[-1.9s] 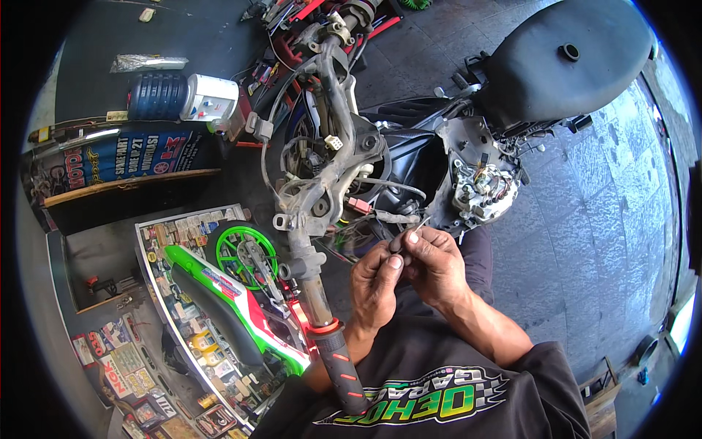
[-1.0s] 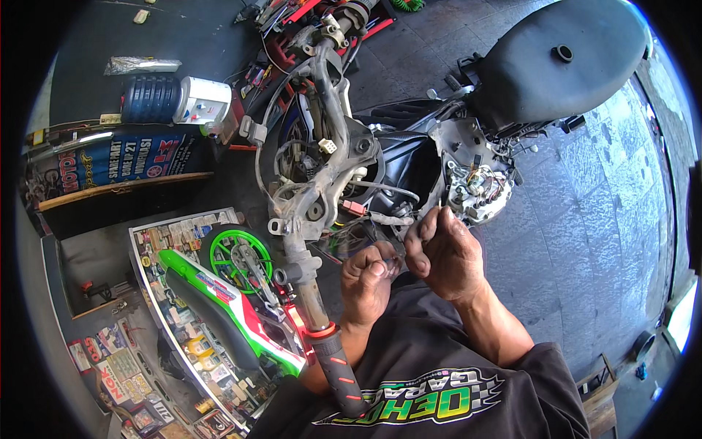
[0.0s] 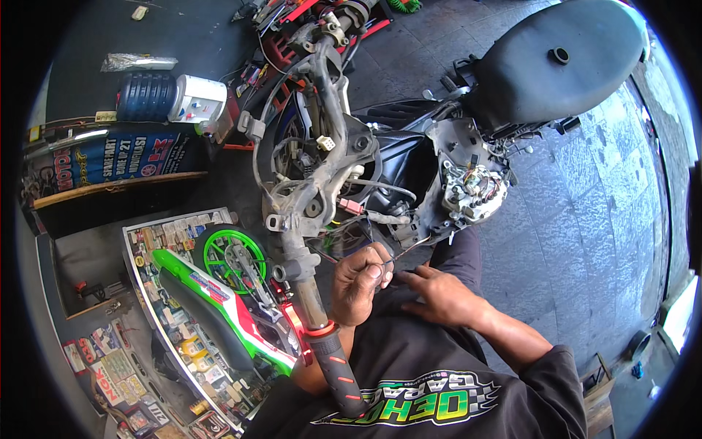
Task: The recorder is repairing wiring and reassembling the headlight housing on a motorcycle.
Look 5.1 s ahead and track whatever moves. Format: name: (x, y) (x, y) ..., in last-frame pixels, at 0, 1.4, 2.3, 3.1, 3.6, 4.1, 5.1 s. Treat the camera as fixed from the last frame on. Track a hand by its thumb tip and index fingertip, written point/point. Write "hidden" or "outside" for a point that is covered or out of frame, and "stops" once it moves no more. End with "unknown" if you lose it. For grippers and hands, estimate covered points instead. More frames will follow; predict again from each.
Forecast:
thin black wire: (395, 257) (395, 275) (391, 280) (381, 233) (388, 226) (414, 217) (430, 207)
left hand: (374, 265)/(374, 282) (393, 278)/(387, 285) (375, 279)/(368, 289) (371, 235)/(375, 235) (379, 221)/(387, 234) (401, 224)/(404, 216) (407, 206)/(417, 204)
right hand: (407, 297)/(405, 279) (402, 282)/(407, 274) (406, 278)/(412, 283) (385, 242)/(394, 239) (394, 234)/(405, 233) (418, 213)/(422, 206) (420, 199)/(423, 192)

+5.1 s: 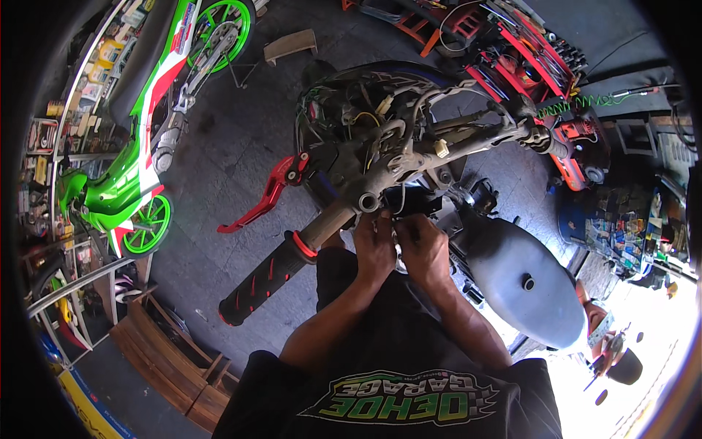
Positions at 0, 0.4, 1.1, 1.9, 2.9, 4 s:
thin black wire: (394, 233) (406, 277) (394, 229) (392, 224) (394, 235) (391, 242)
left hand: (387, 213)/(388, 217) (393, 212)/(403, 214) (391, 219)/(398, 217) (378, 215)/(388, 229) (394, 233)/(395, 233) (390, 233)/(387, 228)
right hand: (400, 225)/(404, 223) (400, 226)/(395, 235) (398, 217)/(402, 206) (403, 216)/(392, 206) (405, 238)/(407, 228) (400, 252)/(403, 244)

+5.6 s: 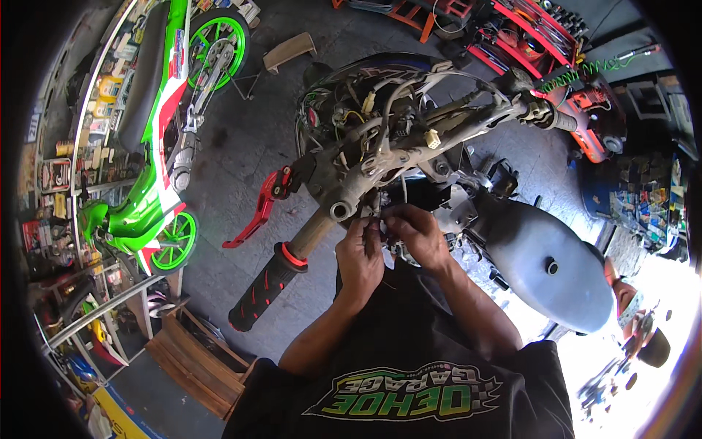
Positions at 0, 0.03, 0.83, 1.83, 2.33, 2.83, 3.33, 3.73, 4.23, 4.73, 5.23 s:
thin black wire: (383, 233) (382, 232) (381, 220) (385, 225) (385, 217) (385, 217) (384, 219) (381, 215) stops
left hand: (375, 225)/(376, 222) (375, 224)/(376, 221) (376, 212)/(372, 209) (381, 216)/(384, 214) (376, 208)/(376, 210) (375, 207)/(373, 213) (371, 210)/(371, 219) stops
right hand: (392, 222)/(387, 218) (388, 221)/(385, 217) (376, 222)/(377, 214) (391, 220)/(386, 220) (397, 213)/(396, 207) (396, 220)/(394, 216) (392, 222)/(392, 216) (390, 212)/(390, 206) (388, 210)/(392, 206) (386, 212)/(389, 207) (387, 222)/(391, 217)

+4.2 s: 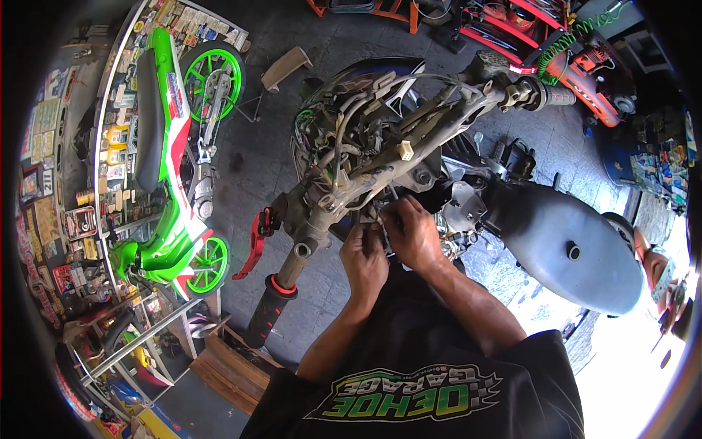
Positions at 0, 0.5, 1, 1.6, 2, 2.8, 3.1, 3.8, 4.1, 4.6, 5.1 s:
thin black wire: (382, 224) (380, 225) (379, 228) (393, 225) (395, 224) (384, 221) (382, 227) (389, 231) (396, 236) (389, 225) (385, 222)
left hand: (374, 226)/(379, 231) (374, 228)/(377, 229) (375, 226)/(377, 227) (380, 225)/(381, 225) (379, 225)/(380, 221) (381, 224)/(383, 223) (373, 224)/(377, 223) (375, 220)/(381, 235) (371, 222)/(383, 230) (380, 218)/(382, 214) (379, 217)/(379, 214)
right hand: (387, 221)/(390, 216) (386, 222)/(390, 216) (388, 232)/(393, 227) (401, 234)/(405, 230) (400, 230)/(405, 226) (393, 216)/(398, 212) (393, 228)/(396, 226) (397, 221)/(389, 229) (401, 217)/(394, 226) (395, 213)/(387, 222) (395, 216)/(390, 221)

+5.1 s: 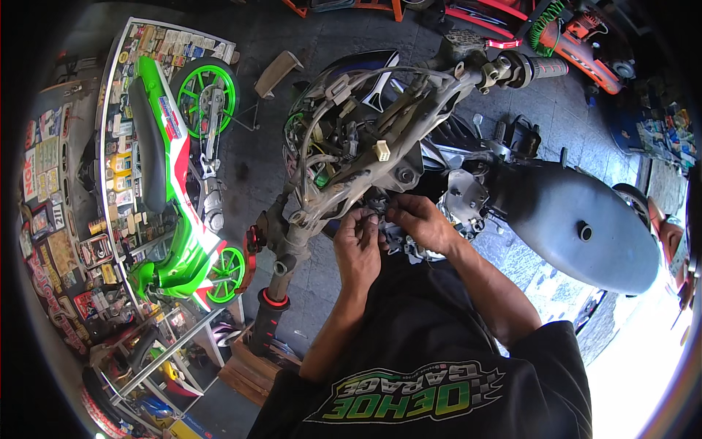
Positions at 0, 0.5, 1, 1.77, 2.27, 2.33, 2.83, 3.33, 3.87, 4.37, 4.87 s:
thin black wire: (382, 221) (382, 220) (382, 223) hidden hidden hidden hidden (322, 310) hidden hidden hidden
left hand: (374, 217)/(375, 213) (376, 224)/(374, 219) (379, 223)/(381, 223) (356, 251)/(352, 245) (354, 230)/(351, 211) (352, 228)/(351, 210) (313, 236)/(311, 236) (317, 298)/(318, 302) (278, 271)/(280, 274) (217, 132)/(219, 137) (268, 26)/(267, 29)
right hand: (391, 213)/(387, 219) (390, 220)/(389, 215) (390, 224)/(391, 216) (399, 259)/(398, 252) (380, 271)/(381, 265) (376, 272)/(377, 266) (325, 264)/(328, 253) (446, 284)/(454, 279) (385, 256)/(387, 256) (311, 185)/(315, 184) (300, 44)/(307, 49)

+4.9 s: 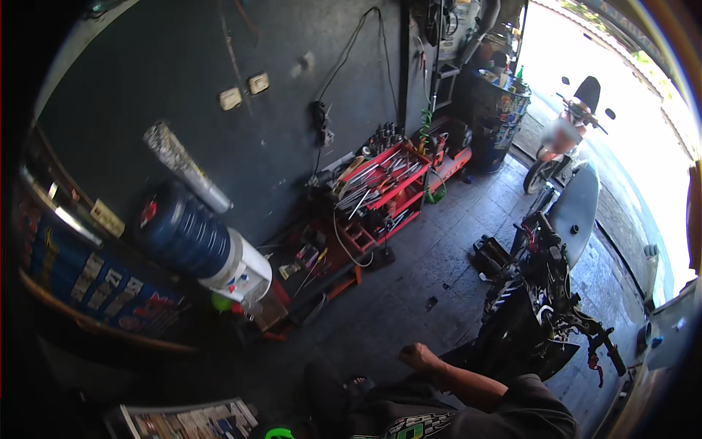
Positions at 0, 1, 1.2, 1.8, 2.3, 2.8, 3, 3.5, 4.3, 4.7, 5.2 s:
small yellow and black screwdriver: hidden (412, 156) (412, 152) (484, 208) (460, 317) (501, 412) (512, 425) (569, 371) (574, 351) (577, 347) (578, 347)
left hand: (316, 367)/(314, 370) (313, 268)/(315, 276) (338, 245)/(339, 254) (389, 217)/(387, 222) (524, 206)/(519, 211) (575, 307)/(572, 313) (565, 336)/(563, 344) stops
right hand: (399, 356)/(400, 355) (410, 160)/(416, 156) (411, 158)/(415, 155) (475, 205)/(479, 208) (457, 310)/(452, 320) (501, 417)/(492, 408) (512, 431)/(502, 421) (561, 361)/(561, 371) (564, 346)/(569, 352) (568, 342)/(571, 347) (567, 342)/(573, 346)

